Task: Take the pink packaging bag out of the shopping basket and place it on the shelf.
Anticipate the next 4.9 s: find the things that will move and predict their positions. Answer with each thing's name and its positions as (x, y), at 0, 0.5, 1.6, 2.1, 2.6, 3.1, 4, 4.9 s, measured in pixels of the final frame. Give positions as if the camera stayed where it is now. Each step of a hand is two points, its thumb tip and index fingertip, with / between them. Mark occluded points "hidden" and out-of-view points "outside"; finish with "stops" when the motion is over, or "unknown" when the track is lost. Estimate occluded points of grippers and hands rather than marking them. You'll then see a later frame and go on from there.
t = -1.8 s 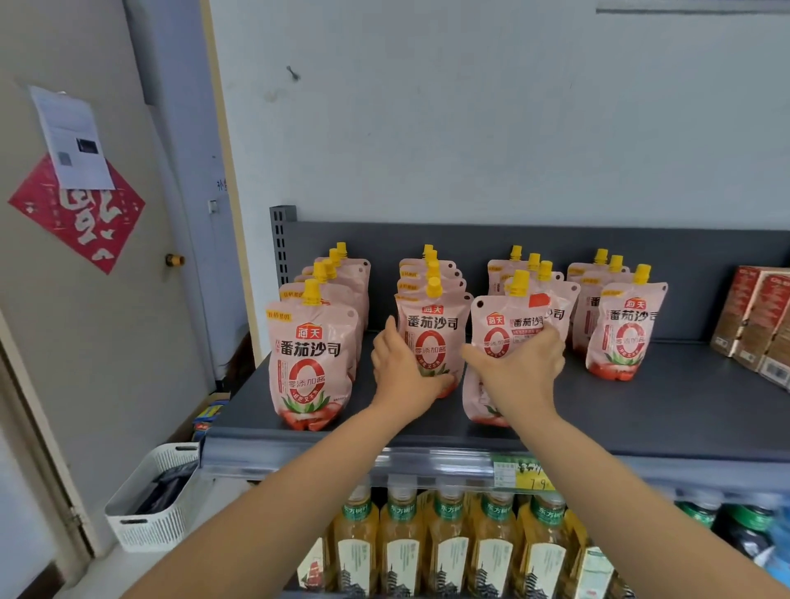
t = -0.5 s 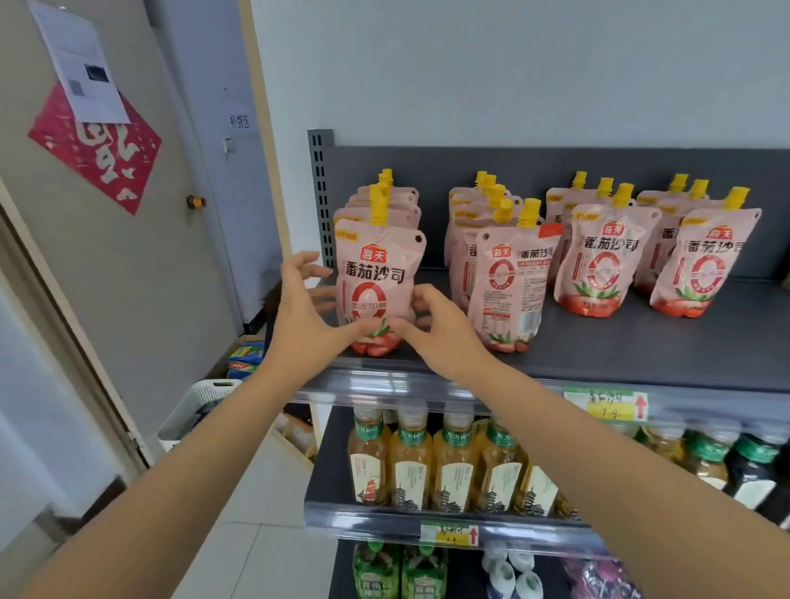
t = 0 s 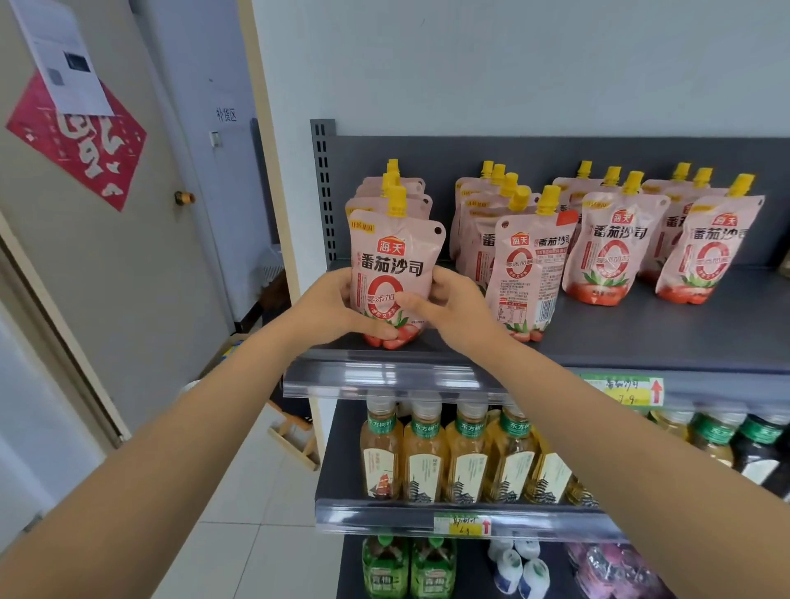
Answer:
left hand: (394, 331)/(394, 286) (402, 343)/(395, 289) (394, 312)/(347, 250) (725, 508)/(642, 362) outside outside outside outside
right hand: (399, 296)/(398, 275) (391, 317)/(403, 286) (440, 327)/(455, 277) (745, 460)/(789, 386) outside outside outside outside

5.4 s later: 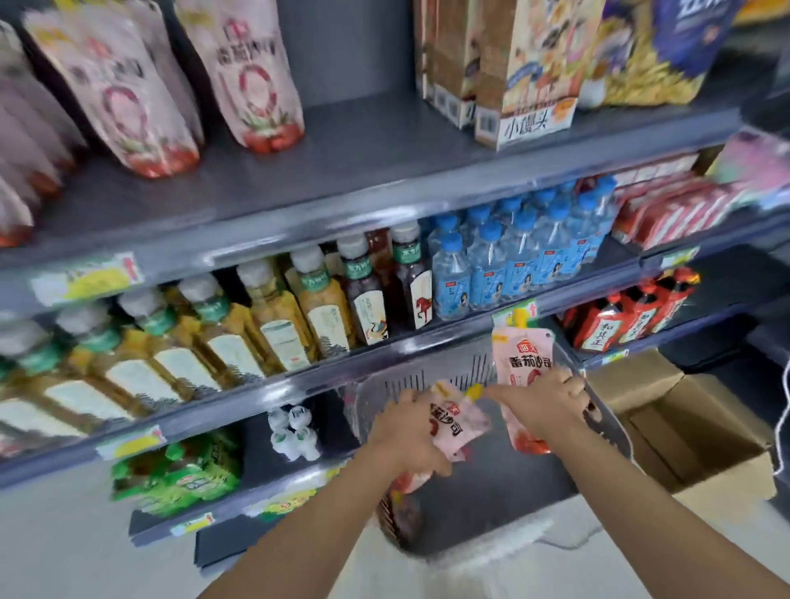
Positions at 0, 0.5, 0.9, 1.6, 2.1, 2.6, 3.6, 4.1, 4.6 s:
pink ketchup pouch with yellow cap: (442, 432) (138, 441) outside (109, 77) (116, 96) (25, 86) stops
pink ketchup pouch with yellow cap: (525, 383) (311, 328) (235, 200) (286, 112) (257, 124) (177, 122) (87, 122) (111, 139) (111, 139)
left hand: (451, 467)/(435, 390) (200, 477)/(134, 351) (1, 202)/outside (177, 104)/(23, 25) (195, 113)/(37, 59) (109, 176)/(43, 88) outside outside outside
right hand: (478, 386)/(565, 372) (196, 346)/(310, 321) (58, 195)/(239, 201) (188, 96)/(295, 78) (176, 128)/(257, 73) (78, 123)/(186, 52) outside outside outside

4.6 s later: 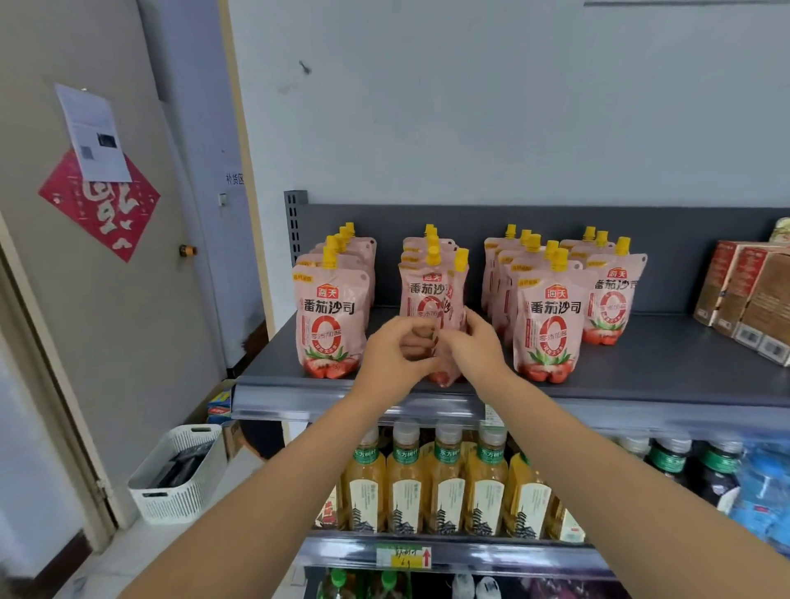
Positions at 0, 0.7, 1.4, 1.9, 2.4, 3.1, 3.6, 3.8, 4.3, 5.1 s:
pink ketchup pouch with yellow cap: (452, 324) (434, 318) hidden hidden hidden hidden hidden hidden hidden hidden
left hand: (446, 361)/(436, 321) (461, 365)/(396, 297) outside/(717, 553) outside outside outside outside outside outside outside
right hand: (438, 335)/(438, 314) (482, 346)/(491, 316) outside outside outside outside outside outside outside outside

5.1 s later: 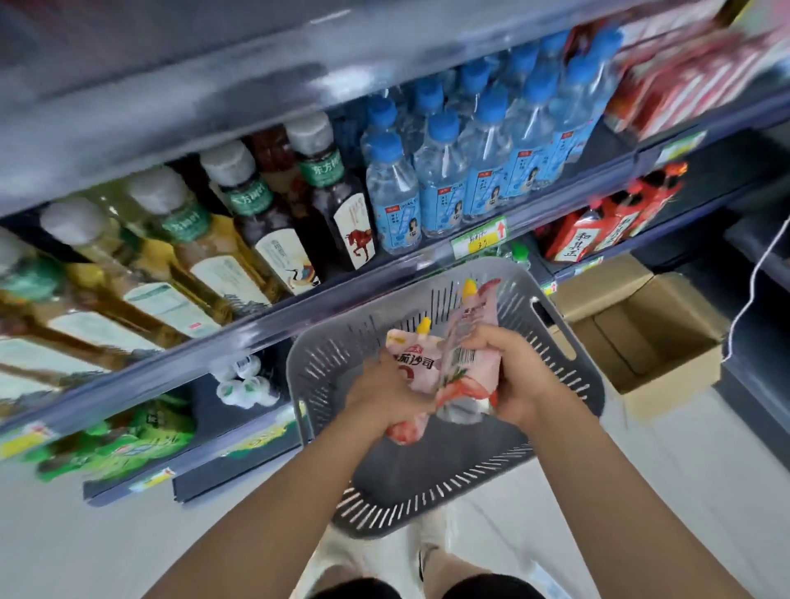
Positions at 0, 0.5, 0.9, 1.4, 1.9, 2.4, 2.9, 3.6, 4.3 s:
pink ketchup pouch with yellow cap: (410, 377) (219, 410) outside outside outside outside outside stops
pink ketchup pouch with yellow cap: (470, 352) (369, 408) outside outside outside outside outside outside outside
left hand: (443, 400)/(388, 350) (273, 473)/(181, 322) outside unknown
right hand: (458, 350)/(432, 350) (280, 443)/(366, 329) unknown

